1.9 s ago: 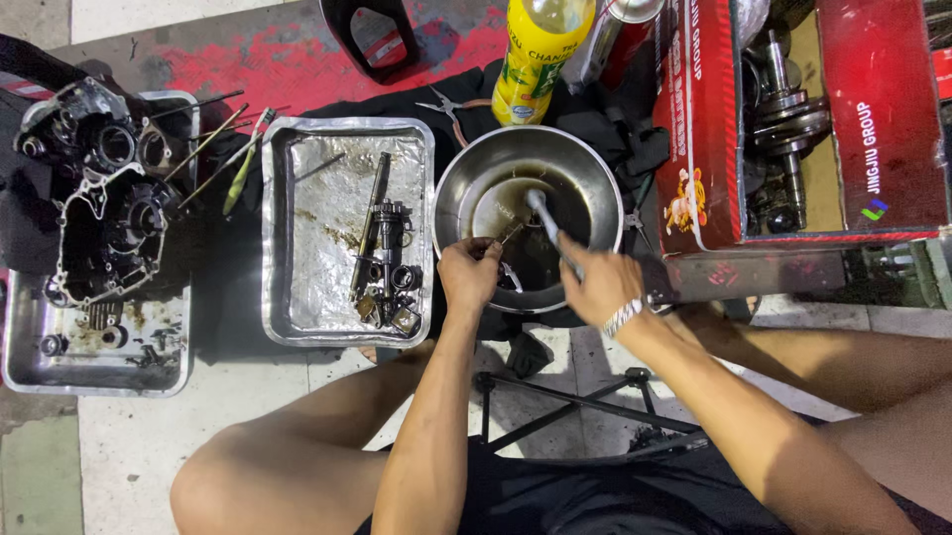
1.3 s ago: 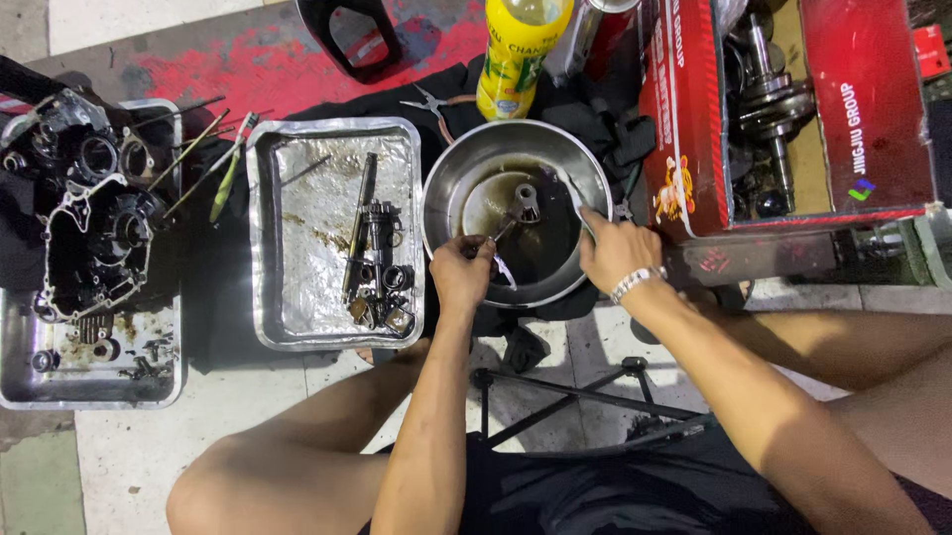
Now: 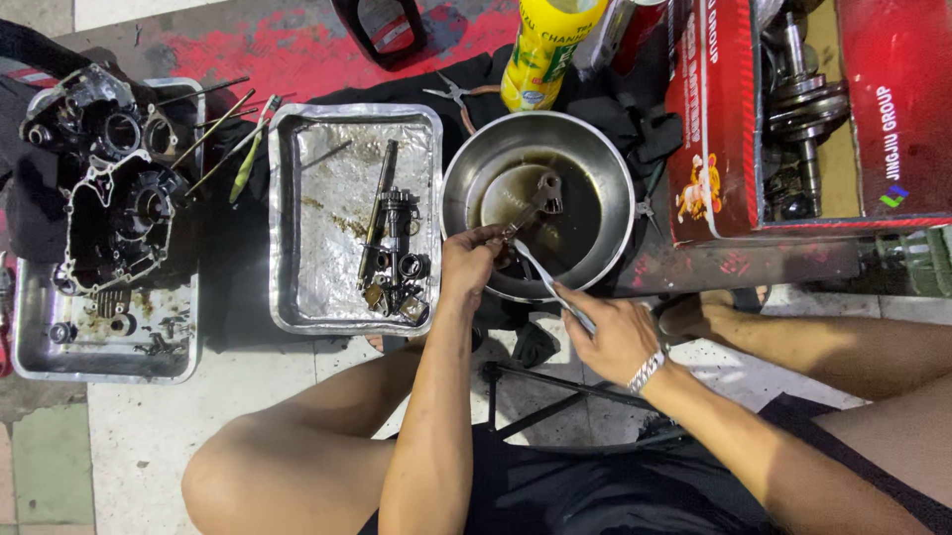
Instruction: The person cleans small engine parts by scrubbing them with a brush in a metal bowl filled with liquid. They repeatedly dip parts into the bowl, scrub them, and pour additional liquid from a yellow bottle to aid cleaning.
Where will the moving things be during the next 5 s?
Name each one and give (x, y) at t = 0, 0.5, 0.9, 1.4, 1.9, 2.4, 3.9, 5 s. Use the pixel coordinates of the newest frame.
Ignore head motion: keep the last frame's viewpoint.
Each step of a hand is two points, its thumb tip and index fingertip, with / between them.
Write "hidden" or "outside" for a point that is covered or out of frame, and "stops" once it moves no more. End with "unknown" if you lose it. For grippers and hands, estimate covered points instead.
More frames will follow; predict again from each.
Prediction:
grey-white toothbrush: (552, 284) (563, 284) (560, 293) (552, 281) (559, 279) (563, 284) (563, 244) (564, 241)
metal gear shift shaft with lever arm: (527, 215) (546, 231) (539, 224) (543, 215) (540, 212) (537, 214) (518, 223) (520, 226)
left hand: (499, 240)/(505, 230) (520, 232)/(528, 232) (522, 234)/(523, 237) (528, 233)/(529, 235) (527, 232)/(526, 231) (522, 229)/(521, 230) (504, 236)/(499, 230) (508, 238)/(502, 230)
right hand: (566, 314)/(554, 282) (565, 312)/(568, 289) (563, 326)/(563, 293) (551, 318)/(554, 285) (563, 312)/(565, 281) (568, 325)/(570, 293) (572, 281)/(569, 251) (572, 280)/(570, 247)

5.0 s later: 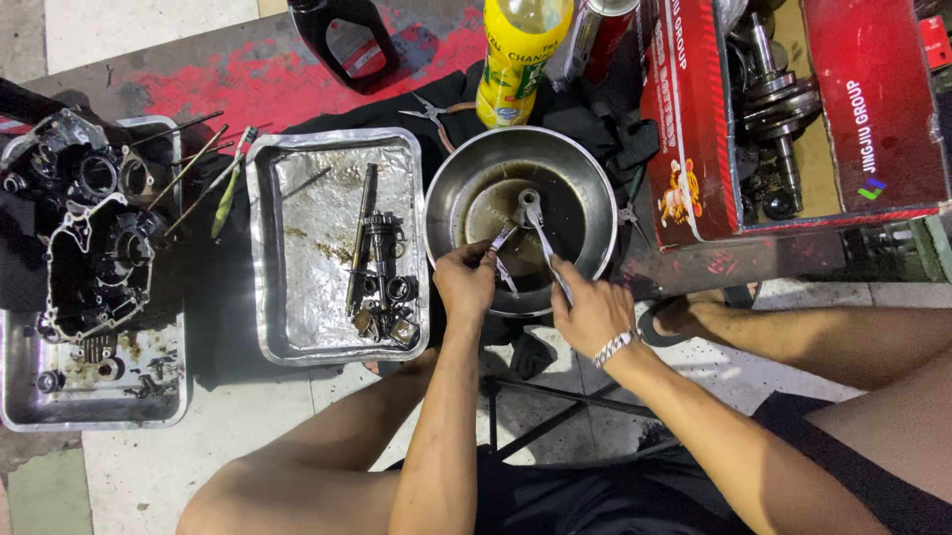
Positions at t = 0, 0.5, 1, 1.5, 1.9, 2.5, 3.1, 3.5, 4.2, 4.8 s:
grey-white toothbrush: (547, 251) (584, 227) (547, 229) (528, 244) (540, 244) (536, 257) (537, 257) (538, 248) (539, 244) (544, 237)
left hand: (491, 251)/(485, 243) (475, 241)/(481, 233) (484, 248)/(481, 250) (475, 244)/(482, 251) (473, 247)/(479, 255) (483, 250)/(490, 258) (489, 247)/(495, 261) (505, 247)/(501, 262) (514, 249)/(504, 262) (511, 254)/(503, 263)
right hand: (558, 289)/(554, 256) (588, 258)/(590, 230) (554, 259)/(552, 230) (545, 286)/(538, 255) (578, 278)/(552, 247) (549, 292)/(544, 260) (546, 289)/(544, 262) (547, 288)/(544, 256) (547, 284)/(544, 249) (551, 263)/(554, 243)

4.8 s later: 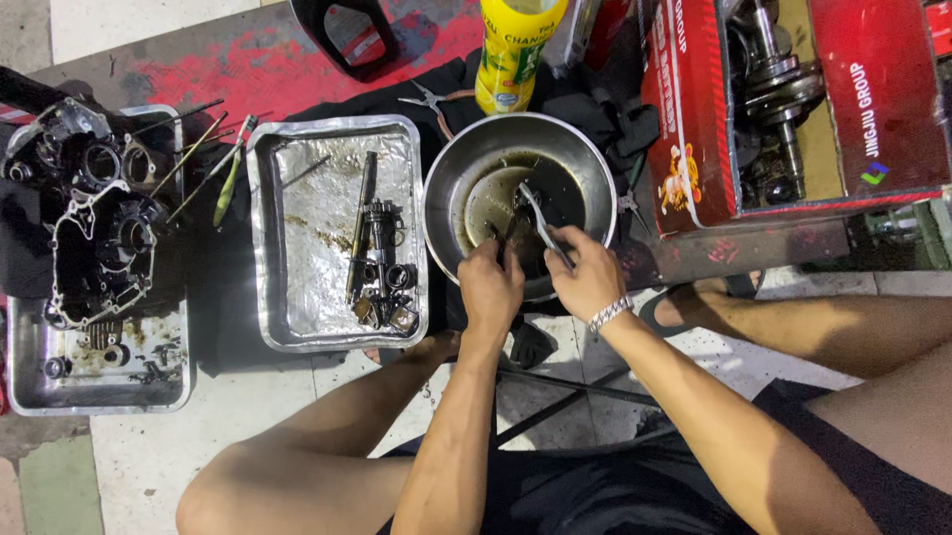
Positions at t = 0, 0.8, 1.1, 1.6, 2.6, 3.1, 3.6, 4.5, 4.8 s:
grey-white toothbrush: (543, 227) (564, 239) (540, 233) (561, 242) (501, 300) (552, 259) (548, 238) (548, 263) (531, 271)
metal gear shift shaft with lever arm: (512, 226) (507, 235) (506, 238) (516, 246) (506, 243) (511, 241) (508, 242) (512, 241) (518, 233)
left hand: (509, 244)/(502, 254) (491, 241)/(493, 254) (487, 242)/(494, 254) (496, 248)/(504, 261) (473, 244)/(492, 250) (485, 244)/(496, 246) (487, 247)/(498, 260) (485, 250)/(495, 249) (499, 257)/(502, 244)
right hand: (549, 253)/(553, 233) (576, 283)/(574, 254) (543, 271)/(546, 243) (564, 274)/(566, 244) (516, 338)/(515, 307) (562, 294)/(565, 268) (549, 260)/(558, 239) (563, 298)/(561, 270) (543, 299)/(538, 273)

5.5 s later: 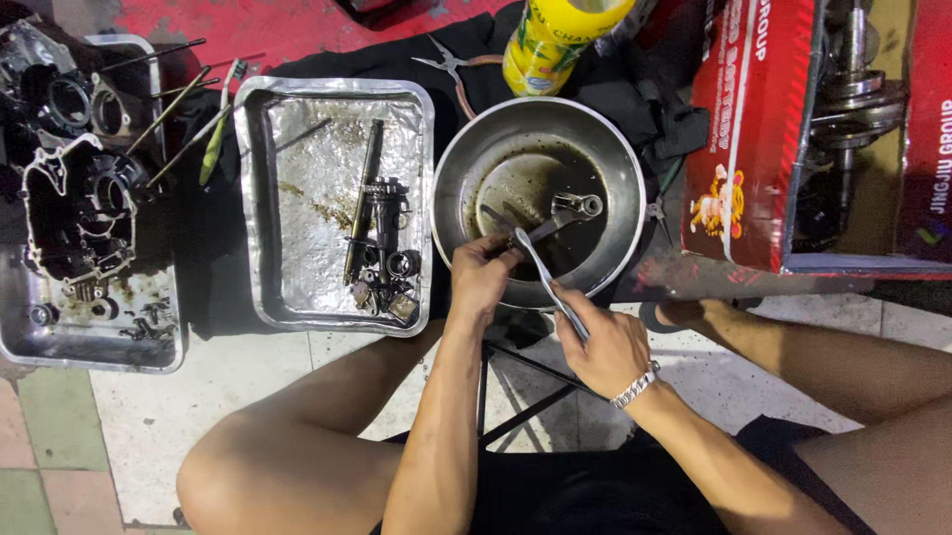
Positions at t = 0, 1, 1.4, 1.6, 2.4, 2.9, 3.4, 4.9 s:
grey-white toothbrush: (546, 278) (617, 254) (615, 254) (616, 261) (551, 183) stops
metal gear shift shaft with lever arm: (543, 230) (521, 217) (533, 212) (539, 216) (562, 264) (562, 267) (567, 268) (527, 229)
left hand: (519, 249)/(521, 238) (483, 232)/(485, 222) (489, 232)/(495, 219) (494, 233)/(500, 219) (526, 250)/(515, 219) (501, 217)/(509, 225) (521, 235)/(516, 223) (471, 222)/(475, 227)
right hand: (555, 310)/(548, 274) (623, 294)/(640, 260) (624, 295)/(639, 265) (623, 296)/(637, 269) (616, 253)/(614, 233) (613, 256)/(613, 235) (618, 256)/(617, 233) (560, 220)/(577, 186)

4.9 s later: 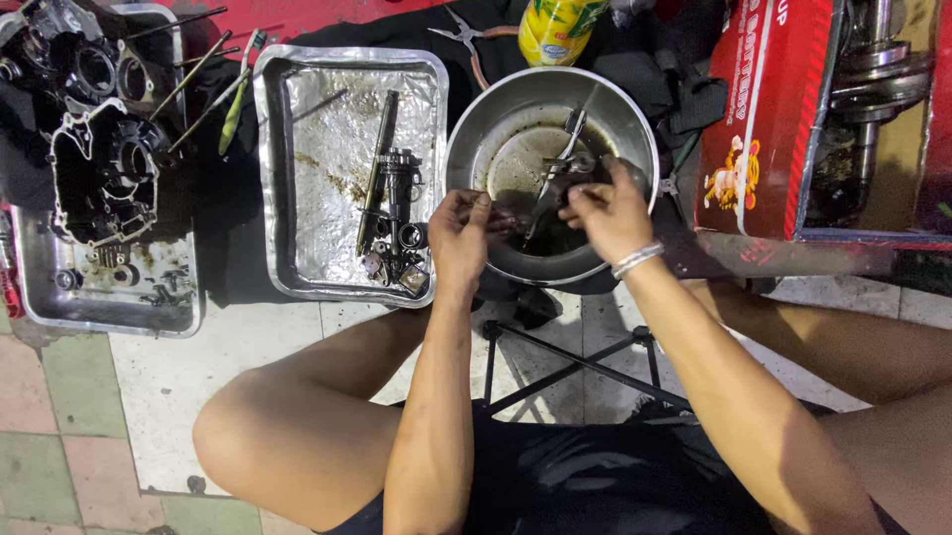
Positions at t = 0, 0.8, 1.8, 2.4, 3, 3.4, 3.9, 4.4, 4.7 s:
grey-white toothbrush: (571, 141) (620, 209) (573, 255) (576, 246) (589, 239) (590, 238) (611, 170) (637, 174) (627, 183)
metal gear shift shaft with lever arm: (541, 205) (539, 198) (564, 179) (568, 177) (564, 179) (565, 182) (572, 187) (593, 193) (577, 199)
left hand: (487, 197)/(490, 202) (473, 212)/(475, 216) (526, 236)/(542, 217) (517, 226)/(542, 216) (537, 228)/(546, 216) (533, 229)/(544, 217) (538, 231)/(546, 216) (564, 238)/(568, 240) (575, 233)/(561, 255)
right hand: (575, 197)/(594, 164) (609, 243)/(633, 219) (589, 287)/(589, 266) (590, 279)/(593, 257) (594, 276)/(596, 254) (594, 273)/(597, 253) (589, 203)/(595, 222) (604, 227)/(600, 229) (596, 238)/(591, 235)

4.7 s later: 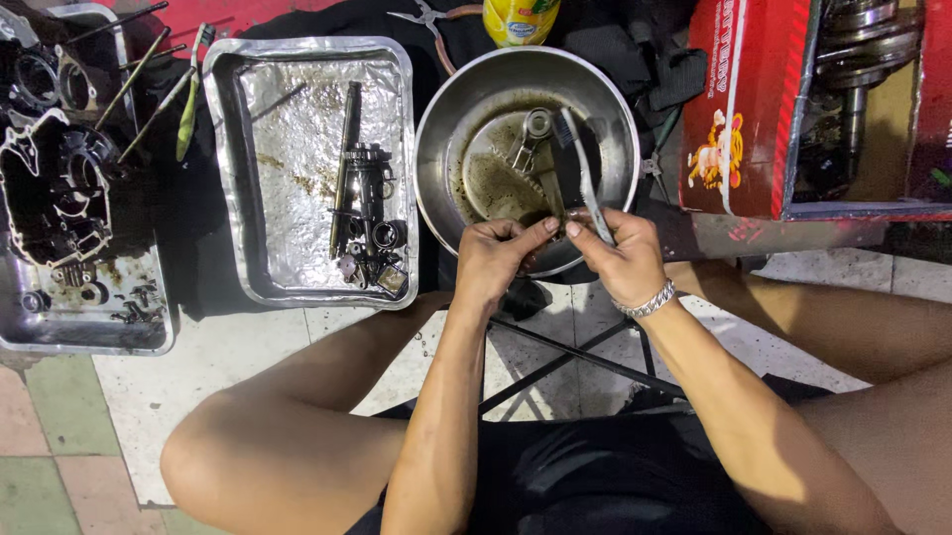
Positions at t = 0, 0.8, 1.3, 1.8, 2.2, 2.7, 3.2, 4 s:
grey-white toothbrush: (586, 178) (591, 183) (568, 196) (567, 193) (567, 193) (562, 199) (577, 156) (559, 211)
metal gear shift shaft with lever arm: (550, 189) (546, 194) (529, 201) (528, 200) (530, 202) (531, 220) (527, 191) (513, 199)
left hand: (550, 225)/(538, 249) (554, 230)/(546, 251) (549, 214)/(535, 219) (547, 219)/(533, 213) (543, 216)/(534, 214) (530, 195)/(518, 226) (506, 202)/(506, 201) (481, 213)/(501, 215)
right hand: (572, 229)/(568, 226) (575, 237)/(569, 233) (560, 246)/(561, 243) (561, 242)/(562, 236) (559, 244)/(557, 238) (555, 252)/(554, 248) (593, 200)/(595, 206) (565, 248)/(567, 238)

